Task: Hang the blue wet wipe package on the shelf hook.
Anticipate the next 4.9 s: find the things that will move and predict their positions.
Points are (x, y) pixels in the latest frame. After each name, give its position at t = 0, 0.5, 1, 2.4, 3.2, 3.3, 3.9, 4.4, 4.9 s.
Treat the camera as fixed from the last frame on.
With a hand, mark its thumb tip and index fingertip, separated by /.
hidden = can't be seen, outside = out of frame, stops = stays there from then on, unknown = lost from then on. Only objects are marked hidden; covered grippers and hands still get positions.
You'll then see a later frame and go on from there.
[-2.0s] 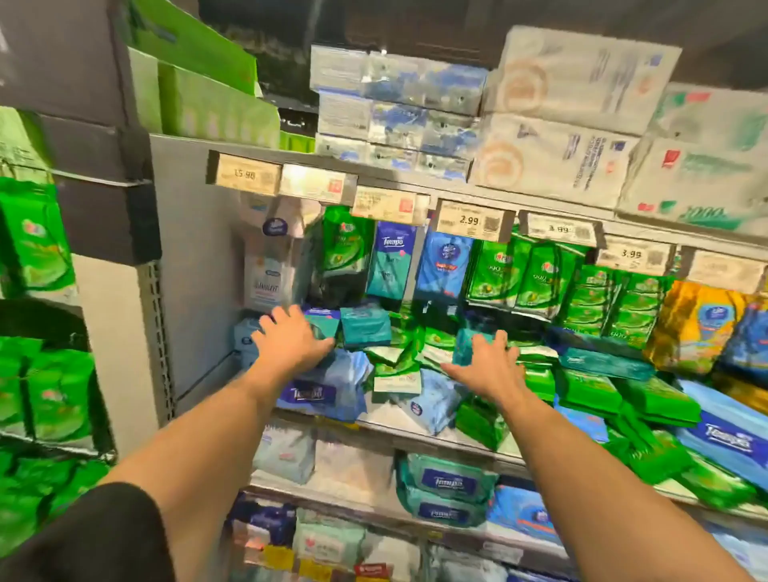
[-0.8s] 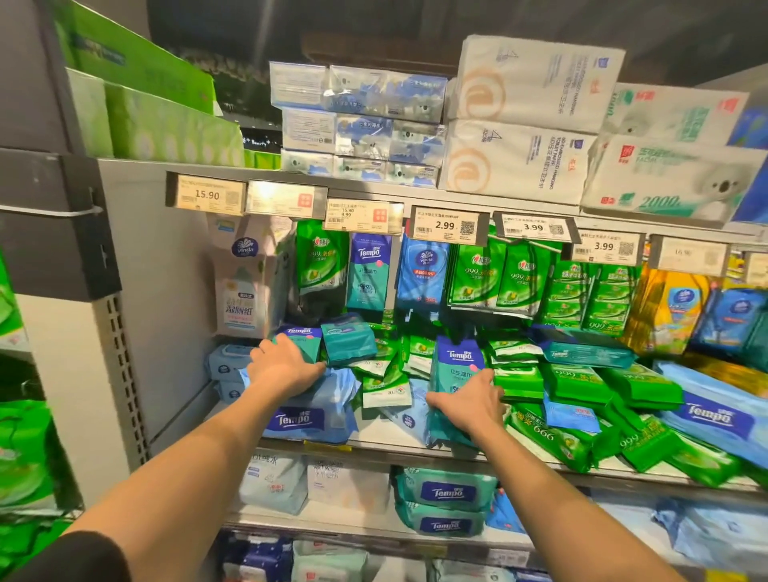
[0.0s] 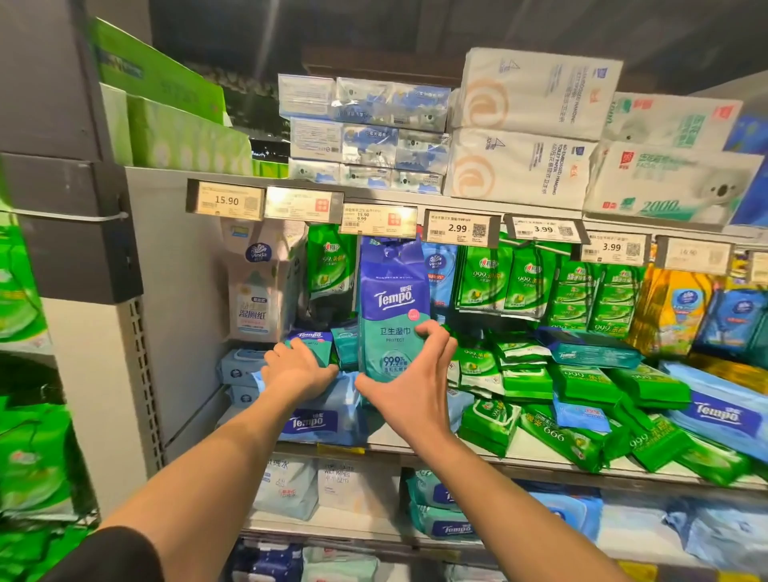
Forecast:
blue and teal Tempo wet wipe pack: (394, 314) (386, 298) (390, 297) (384, 296) (389, 294) (388, 294) (376, 292) stops
right hand: (359, 378)/(412, 332) (353, 353)/(404, 310) (357, 346)/(404, 305) (355, 342)/(399, 302) (355, 346)/(404, 310) (353, 346)/(401, 310) (345, 339)/(391, 299) (350, 338)/(389, 299) (337, 309)/(385, 290)

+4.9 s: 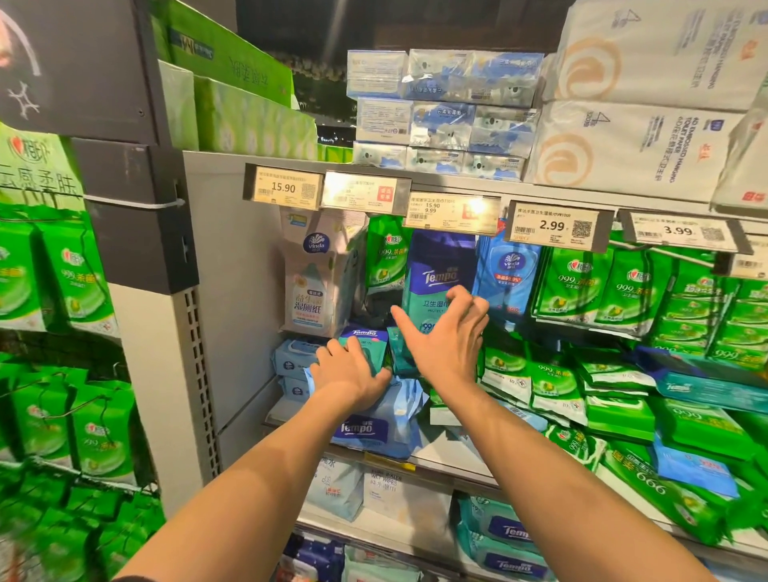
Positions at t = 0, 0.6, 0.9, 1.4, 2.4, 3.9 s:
blue and teal Tempo wet wipe pack: (438, 294) (436, 289) (444, 283) (445, 278) (437, 278) (437, 278)
blue and teal Tempo mini wipes multipack: (400, 353) (400, 353) (400, 353) (400, 353) (406, 345) (605, 441)
left hand: (387, 365)/(351, 345) (387, 367)/(353, 348) (388, 366)/(352, 348) (387, 366)/(352, 349) (386, 367)/(352, 352) (403, 385)/(360, 353)
right hand: (395, 312)/(450, 294) (409, 258)/(456, 243) (413, 314)/(454, 286) (425, 313)/(449, 286) (382, 345)/(416, 333) (550, 462)/(611, 394)

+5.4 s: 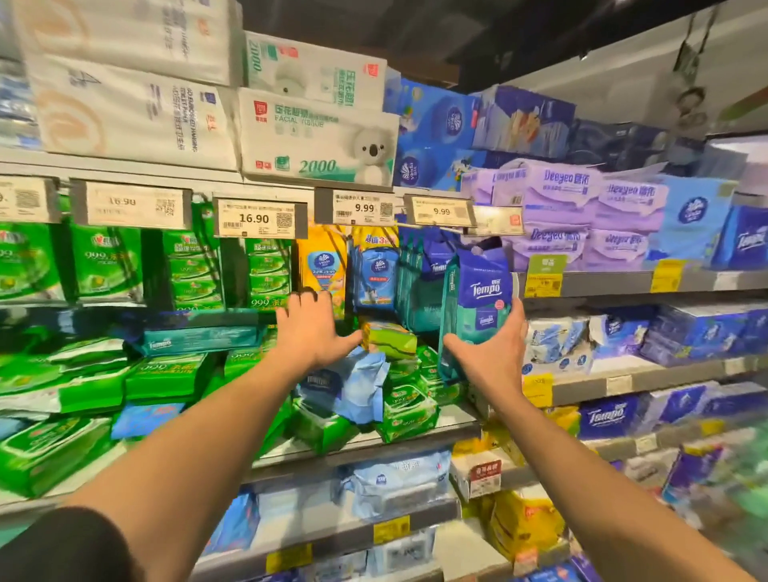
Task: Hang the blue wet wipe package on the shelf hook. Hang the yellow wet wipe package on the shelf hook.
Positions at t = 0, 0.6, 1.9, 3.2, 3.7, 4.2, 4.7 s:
blue and teal Tempo mini wipes multipack: (478, 310) (490, 295) (470, 292) (451, 287) stops
yellow wet wipe pack: (390, 338) (390, 338) (390, 338) (390, 338) (378, 336) (387, 332) (373, 309)
left hand: (363, 331)/(324, 303) (410, 343)/(370, 313) (385, 346)/(345, 320) (339, 352)/(299, 326) (277, 359)/(230, 333) (319, 368)/(279, 340) (316, 360)/(275, 332)
right hand: (447, 335)/(510, 293) (462, 314)/(528, 266) (446, 316)/(503, 266) (393, 298)/(410, 310) (372, 347)/(408, 327) (388, 339)/(425, 312) (342, 365)/(382, 348)

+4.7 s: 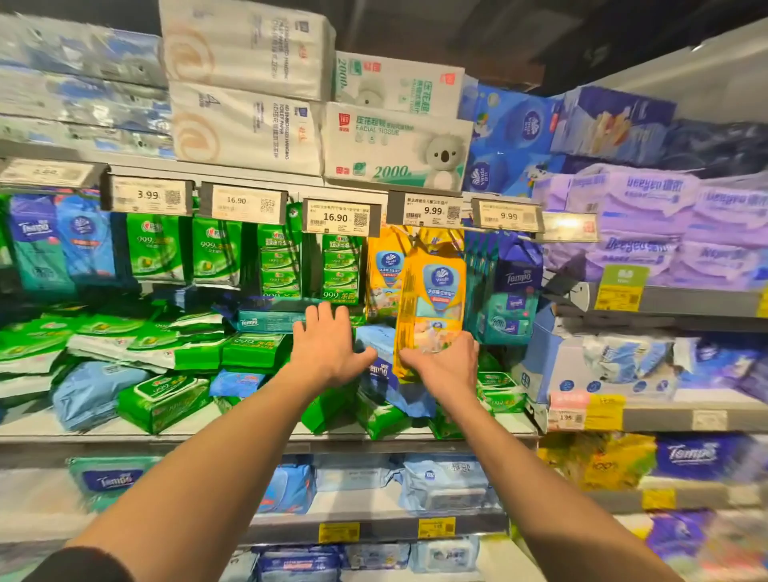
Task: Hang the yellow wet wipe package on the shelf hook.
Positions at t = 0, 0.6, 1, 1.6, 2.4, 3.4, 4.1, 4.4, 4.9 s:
yellow wet wipe pack: (432, 306) (409, 293) (408, 298) (402, 279) (395, 271) (379, 268) stops
blue and teal Tempo wet wipe pack: (270, 319) (270, 319) (270, 319) (270, 319) (270, 319) (255, 313) (245, 320) (232, 322) (189, 328)
left hand: (376, 347)/(341, 319) (361, 347)/(328, 317) (352, 348)/(320, 317) (345, 342)/(314, 314) (315, 337)/(286, 311) (240, 339)/(209, 315) (129, 346)/(94, 321) (80, 354)/(41, 330) outside
right hand: (398, 354)/(437, 344) (374, 343)/(426, 327) (376, 341)/(425, 328) (374, 320)/(422, 306) (385, 316)/(408, 306) (276, 326)/(306, 292) (265, 331)/(298, 323) (256, 342)/(287, 320) (229, 353)/(276, 337)

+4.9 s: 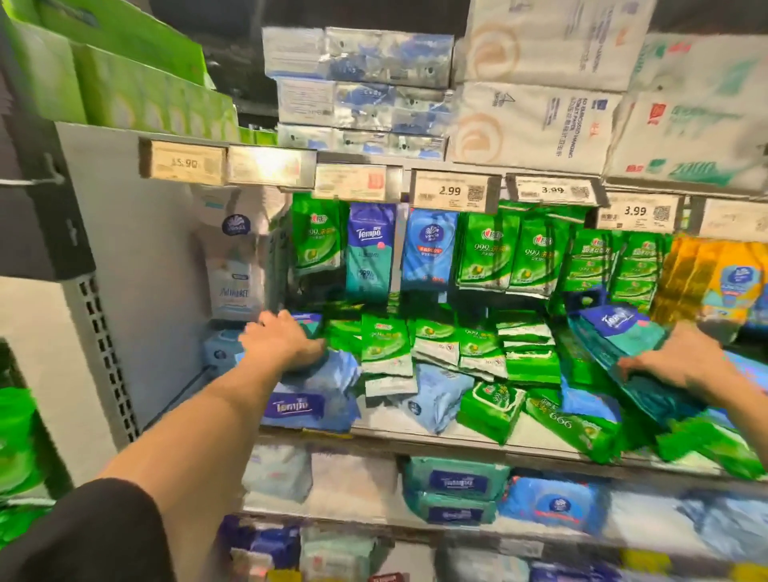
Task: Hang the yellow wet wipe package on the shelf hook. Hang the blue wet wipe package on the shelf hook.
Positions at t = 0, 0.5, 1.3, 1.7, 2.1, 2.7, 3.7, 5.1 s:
blue and teal Tempo wet wipe pack: (634, 354) (254, 354) hidden (10, 393) (102, 362) (49, 362) (136, 342) (118, 319)
left hand: (329, 339)/(280, 317) (316, 351)/(274, 323) (312, 365)/(279, 334) (313, 360)/(278, 332) stops
right hand: (613, 375)/(657, 362) (378, 344)/(437, 322) (317, 298)/(389, 281) (316, 282)/(387, 264) (318, 289)/(385, 275) (320, 290)/(387, 280) (322, 295)/(386, 286) (314, 290)/(378, 280)

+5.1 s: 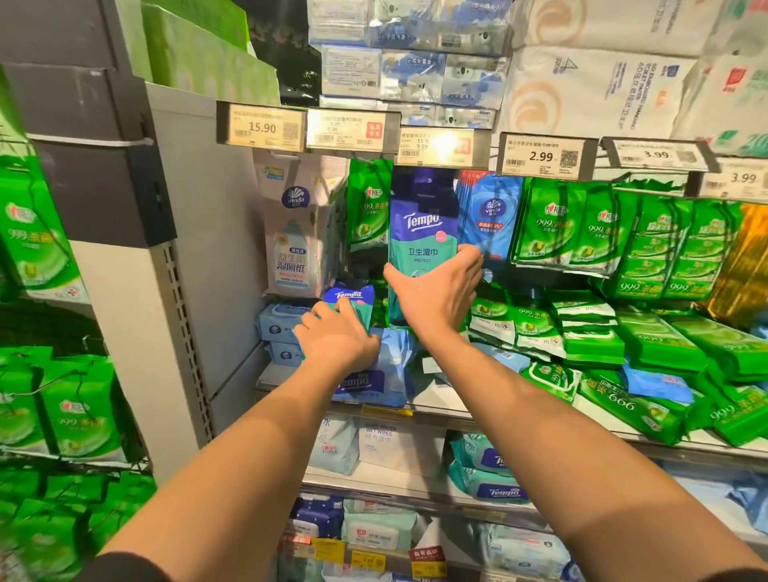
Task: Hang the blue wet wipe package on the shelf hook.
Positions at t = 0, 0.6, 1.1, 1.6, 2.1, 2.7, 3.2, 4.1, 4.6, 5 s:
blue and teal Tempo wet wipe pack: (422, 246) (432, 240) (437, 238) (432, 238) (430, 243) (435, 239) (431, 236) (431, 230) (428, 223) (424, 222)
right hand: (385, 263)/(450, 254) (391, 256)/(460, 246) (397, 253)/(465, 243) (394, 249)/(458, 240) (398, 262)/(456, 252) (392, 257)/(460, 242) (395, 253)/(456, 240) (397, 247)/(456, 242) (392, 241)/(448, 228) (390, 237)/(446, 227)

